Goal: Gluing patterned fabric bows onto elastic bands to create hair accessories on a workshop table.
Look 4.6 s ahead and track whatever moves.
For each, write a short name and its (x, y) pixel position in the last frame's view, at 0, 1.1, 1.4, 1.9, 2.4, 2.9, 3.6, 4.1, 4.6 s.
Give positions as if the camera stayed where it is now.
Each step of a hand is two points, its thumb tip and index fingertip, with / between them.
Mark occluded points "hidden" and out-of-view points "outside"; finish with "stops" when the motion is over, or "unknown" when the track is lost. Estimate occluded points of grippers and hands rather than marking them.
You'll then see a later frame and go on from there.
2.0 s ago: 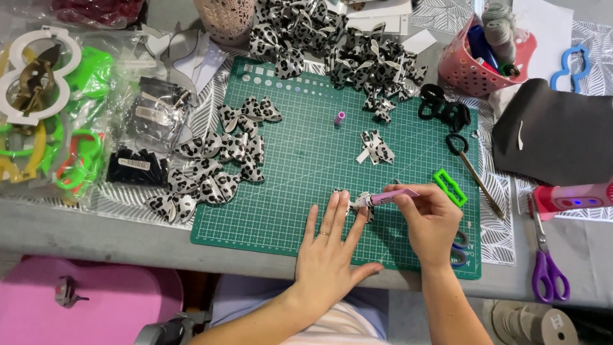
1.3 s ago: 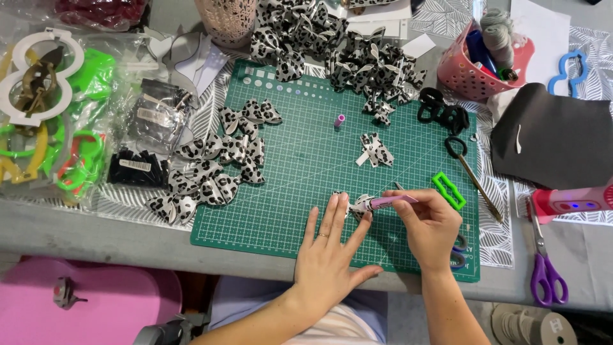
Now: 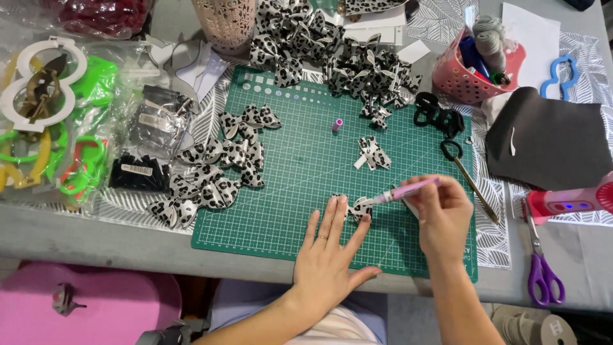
pink glue tube: (406, 190) (355, 104) (358, 105) stops
black elastic hair band: (451, 149) (451, 149) (451, 149) (456, 151) (383, 197) (365, 208) (359, 210) stops
left hand: (382, 273)/(368, 213) (384, 275)/(377, 213) (383, 278)/(376, 216) (372, 270)/(369, 238) (383, 205)/(381, 163) (360, 210)/(356, 209) (347, 210)/(347, 209) (344, 201)/(352, 213) (346, 210)/(349, 216)
right hand: (424, 183)/(418, 183) (355, 105)/(357, 90) (353, 108)/(359, 86) (461, 146)/(466, 145) (396, 197)/(393, 189) (372, 213)/(374, 203) (368, 216)/(369, 205) (364, 213)/(364, 203) (366, 213)/(364, 203)

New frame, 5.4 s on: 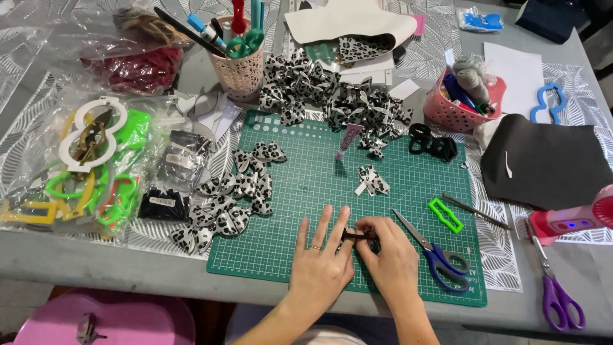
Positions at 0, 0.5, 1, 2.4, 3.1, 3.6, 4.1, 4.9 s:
left hand: (352, 248)/(352, 237) (353, 251)/(353, 236) (352, 252)/(355, 235) (350, 256)/(353, 241) outside/(113, 29) (277, 129)/(305, 95) (365, 294)/(357, 244) (378, 293)/(352, 234)

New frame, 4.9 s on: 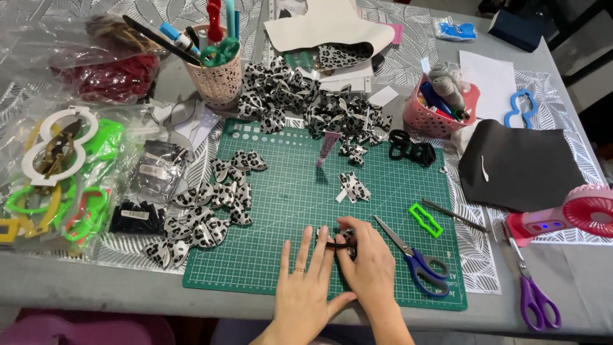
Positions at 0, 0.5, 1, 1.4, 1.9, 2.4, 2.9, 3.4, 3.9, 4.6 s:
pink glue tube: (328, 146) (328, 146) (328, 146) (328, 146) (328, 146) (326, 145) (352, 133) (402, 167) (384, 184) (375, 186)
small leopard-print fabric strip with white back: hidden hidden hidden (347, 182) (330, 201) (303, 173) (309, 159) (339, 194) (338, 198) (337, 200)
left hand: (361, 296)/(334, 238) (361, 301)/(328, 244) (360, 297)/(325, 248) (357, 309)/(331, 258) (330, 184)/(336, 180) (309, 163)/(310, 158) (326, 170)/(317, 157) (340, 189)/(338, 186) (334, 194)/(336, 189) (332, 195)/(334, 190)
right hand: (340, 237)/(339, 222) (367, 220)/(364, 201) (335, 186)/(344, 192) (349, 175)/(351, 171) (335, 204)/(330, 204) (323, 141)/(326, 126) (369, 115)/(368, 115) (431, 159)/(423, 150) (396, 185)/(396, 182) (385, 186)/(389, 185)

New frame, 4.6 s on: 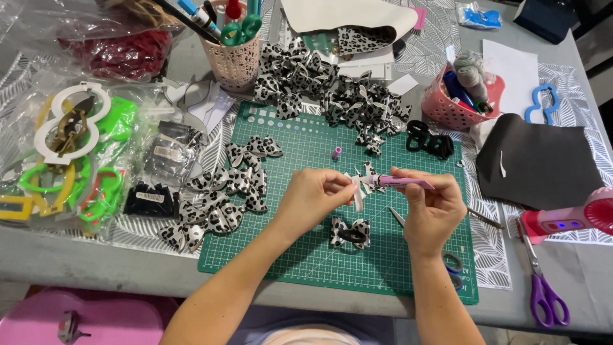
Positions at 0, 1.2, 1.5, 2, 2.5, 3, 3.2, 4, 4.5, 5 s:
pink glue tube: (397, 181) (365, 140) (353, 135) (350, 140) stops
small leopard-print fabric strip with white back: (357, 194) (326, 161) (323, 158) (335, 162) (367, 200) (412, 208) (420, 212) (432, 216) (404, 216) (381, 216)
left hand: (353, 189)/(355, 184) (324, 155)/(322, 151) (319, 154)/(319, 150) (331, 159)/(332, 156) (364, 199)/(368, 196) (165, 67)/(130, 30) (197, 69)/(173, 31) (203, 74)/(183, 66) (357, 233)/(347, 219) (350, 239)/(346, 229)
right hand: (411, 183)/(413, 182) (366, 133)/(371, 130) (352, 128)/(357, 124) (369, 129)/(386, 118) (369, 205)/(352, 197) (414, 225)/(418, 219) (417, 229)/(422, 224) (428, 232)/(434, 226) (397, 242)/(399, 229) (368, 247)/(375, 224)

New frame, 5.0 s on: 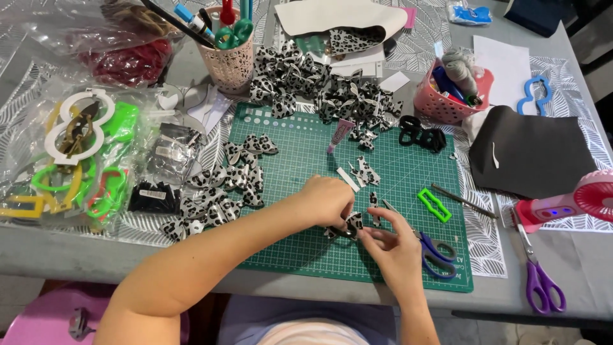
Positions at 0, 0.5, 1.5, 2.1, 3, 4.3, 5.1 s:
leopard-print fabric bow: (347, 225) (349, 214) (363, 192) (363, 193) (370, 196) (359, 221) (370, 219)
black elastic hair band: (343, 231) (346, 227) (365, 209) (367, 209) (370, 211) (353, 237) (369, 236)
small leopard-print fabric strip with white back: (374, 204) (377, 199) (418, 201) (395, 211) (394, 213) hidden hidden
left hand: (346, 230)/(342, 220) (351, 228)/(344, 218) (360, 212)/(360, 194) (366, 212)/(364, 190) (370, 206)/(369, 199) (353, 229)/(357, 228) (361, 229)/(364, 222)
right hand: (362, 234)/(368, 213) (367, 222)/(373, 199) (418, 208)/(424, 203) (375, 207)/(390, 202) (373, 204)/(391, 201) (354, 235)/(359, 214) (367, 231)/(370, 222)

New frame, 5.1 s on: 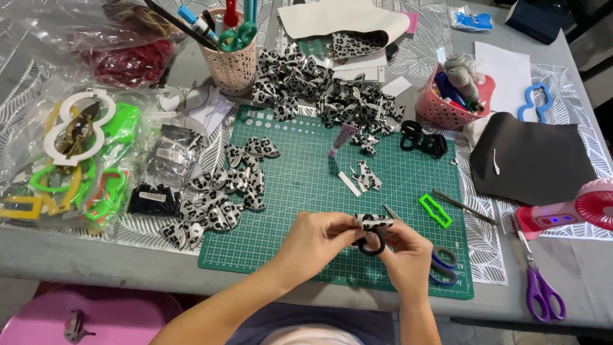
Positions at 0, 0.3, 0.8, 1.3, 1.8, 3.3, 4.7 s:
leopard-print fabric bow: (372, 225) (375, 229) (372, 235) (382, 239) (382, 239) (379, 245) (367, 231)
black elastic hair band: (371, 242) (373, 248) (372, 249) (383, 252) (382, 254) (377, 264) (362, 248)
left hand: (363, 235)/(366, 228) (365, 236)/(370, 232) (358, 239)/(361, 238) (197, 86)/(186, 92) (211, 78)/(203, 57) (375, 261)/(377, 242) (363, 239)/(369, 229)
right hand: (369, 237)/(371, 228) (369, 240)/(370, 227) (369, 241)/(370, 230) (379, 242)/(382, 226) (378, 243)/(380, 229) (371, 255)/(370, 242) (373, 241)/(372, 233)

